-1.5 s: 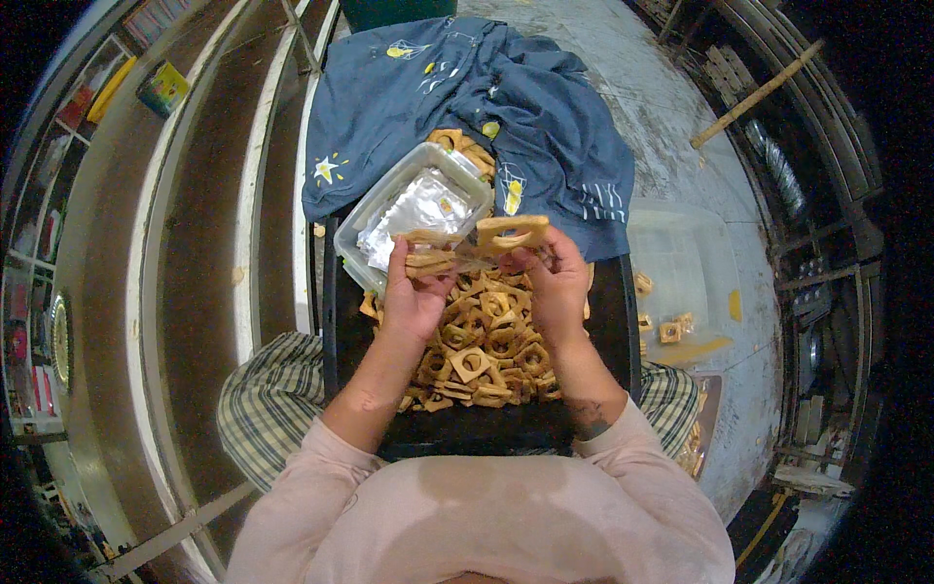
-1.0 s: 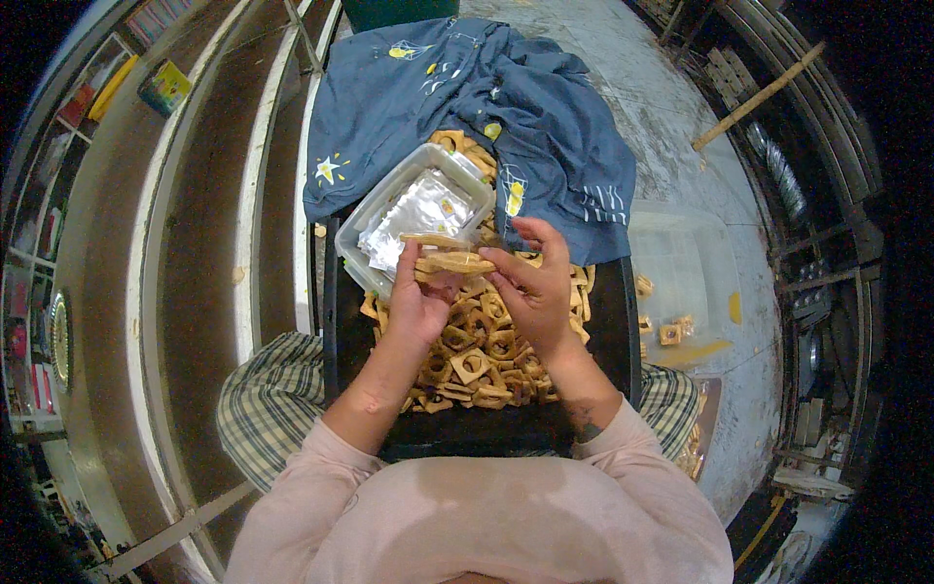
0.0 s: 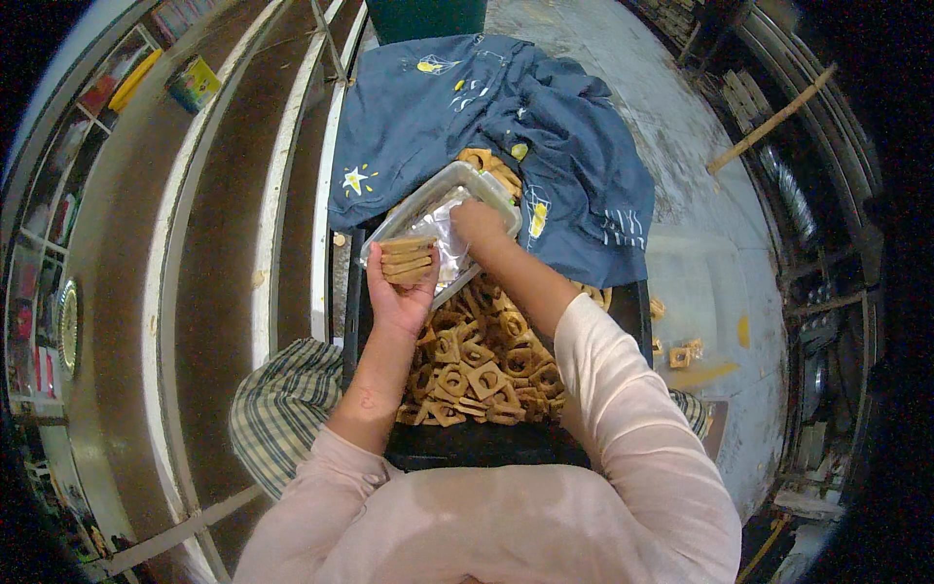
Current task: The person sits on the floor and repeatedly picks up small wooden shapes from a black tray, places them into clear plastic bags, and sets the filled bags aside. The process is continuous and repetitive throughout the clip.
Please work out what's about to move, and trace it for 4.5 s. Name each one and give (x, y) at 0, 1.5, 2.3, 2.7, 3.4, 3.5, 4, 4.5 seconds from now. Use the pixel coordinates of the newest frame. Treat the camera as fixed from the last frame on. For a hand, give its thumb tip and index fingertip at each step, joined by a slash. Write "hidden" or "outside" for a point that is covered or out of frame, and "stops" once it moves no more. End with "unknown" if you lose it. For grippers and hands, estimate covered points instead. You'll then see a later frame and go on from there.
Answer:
stack of square wooden shapes: (406, 261) (698, 320) (682, 318) (673, 313) (664, 307) stops
clear bag of wooden shapes: hidden hidden hidden hidden (611, 338) (607, 338) (629, 339) (660, 267)
left hand: (370, 243)/(396, 238) (652, 347)/(645, 343) (551, 305)/(555, 277) (675, 325)/(690, 303) (647, 288)/(650, 284) (653, 289)/(659, 284) (661, 292)/(668, 282) (652, 297)/(622, 241)
right hand: (462, 224)/(461, 223) (703, 321)/(704, 310) (550, 303)/(562, 296) (678, 316)/(681, 314) (627, 315)/(630, 313) (621, 318)/(624, 318) (632, 329)/(630, 333) (660, 258)/(653, 264)

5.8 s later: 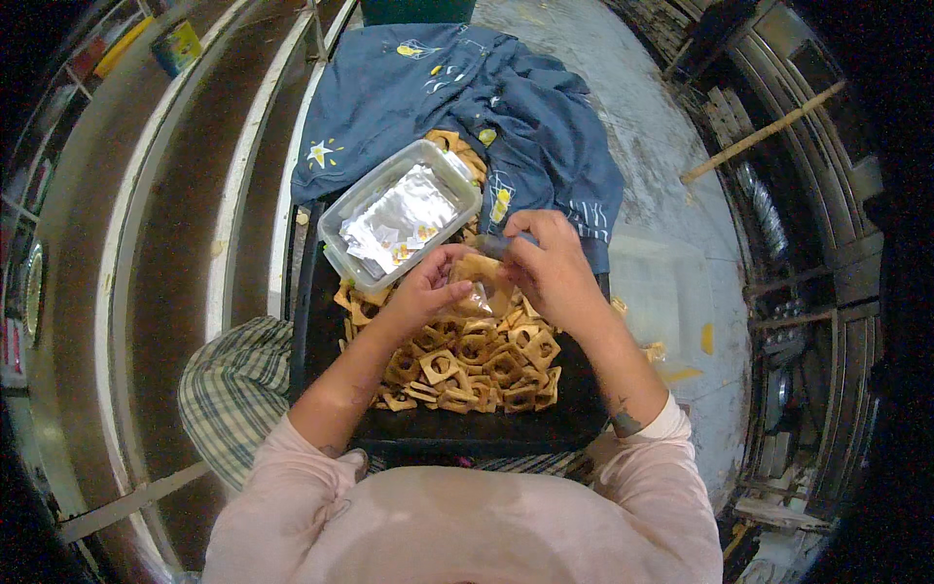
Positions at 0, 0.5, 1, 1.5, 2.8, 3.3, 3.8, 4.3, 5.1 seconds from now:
clear bag of wooden shapes: (480, 282) (498, 288) (494, 263) (466, 267) (457, 279) (462, 282) (463, 288) (461, 288) (626, 357)
left hand: (471, 287)/(469, 249) (479, 301)/(479, 265) (448, 300)/(448, 227) (447, 263)/(436, 232) (448, 258)/(457, 249) (442, 255)/(456, 254) (444, 256)/(457, 258) (438, 259)/(448, 262) (646, 323)/(642, 317)
right hand: (509, 267)/(519, 250) (522, 254)/(535, 253) (543, 280)/(541, 262) (520, 297)/(511, 279) (503, 305)/(499, 285) (516, 314)/(486, 289) (503, 321)/(469, 299) (503, 319)/(469, 290) (626, 348)/(626, 346)

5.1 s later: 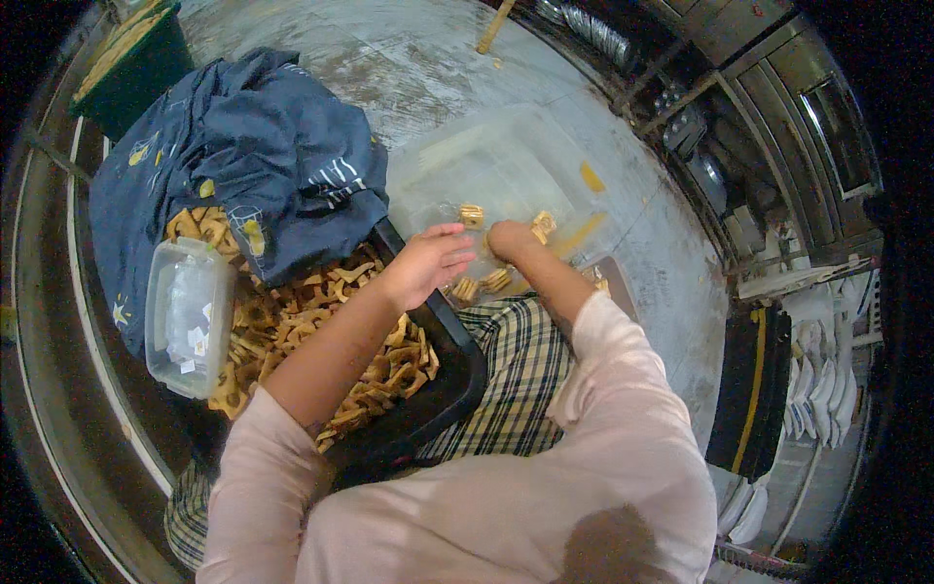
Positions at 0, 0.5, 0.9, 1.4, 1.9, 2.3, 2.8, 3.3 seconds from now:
empty clear plastic bag: hidden hidden (190, 315) (185, 320) (170, 349) (157, 344) (144, 367) (184, 382)
left hand: (461, 237)/(462, 228) (292, 298)/(277, 266) (206, 348)/(190, 330) (186, 344)/(193, 329) (167, 343)/(187, 325) (178, 343)/(167, 330) (133, 362)/(135, 352) (151, 356)/(122, 341)
right hand: (496, 252)/(498, 249) (293, 292)/(290, 285) (194, 271)/(197, 267) (192, 264)/(193, 257) (198, 360)/(189, 359) (182, 334)/(183, 290) (174, 302)/(169, 254) (204, 346)/(215, 337)

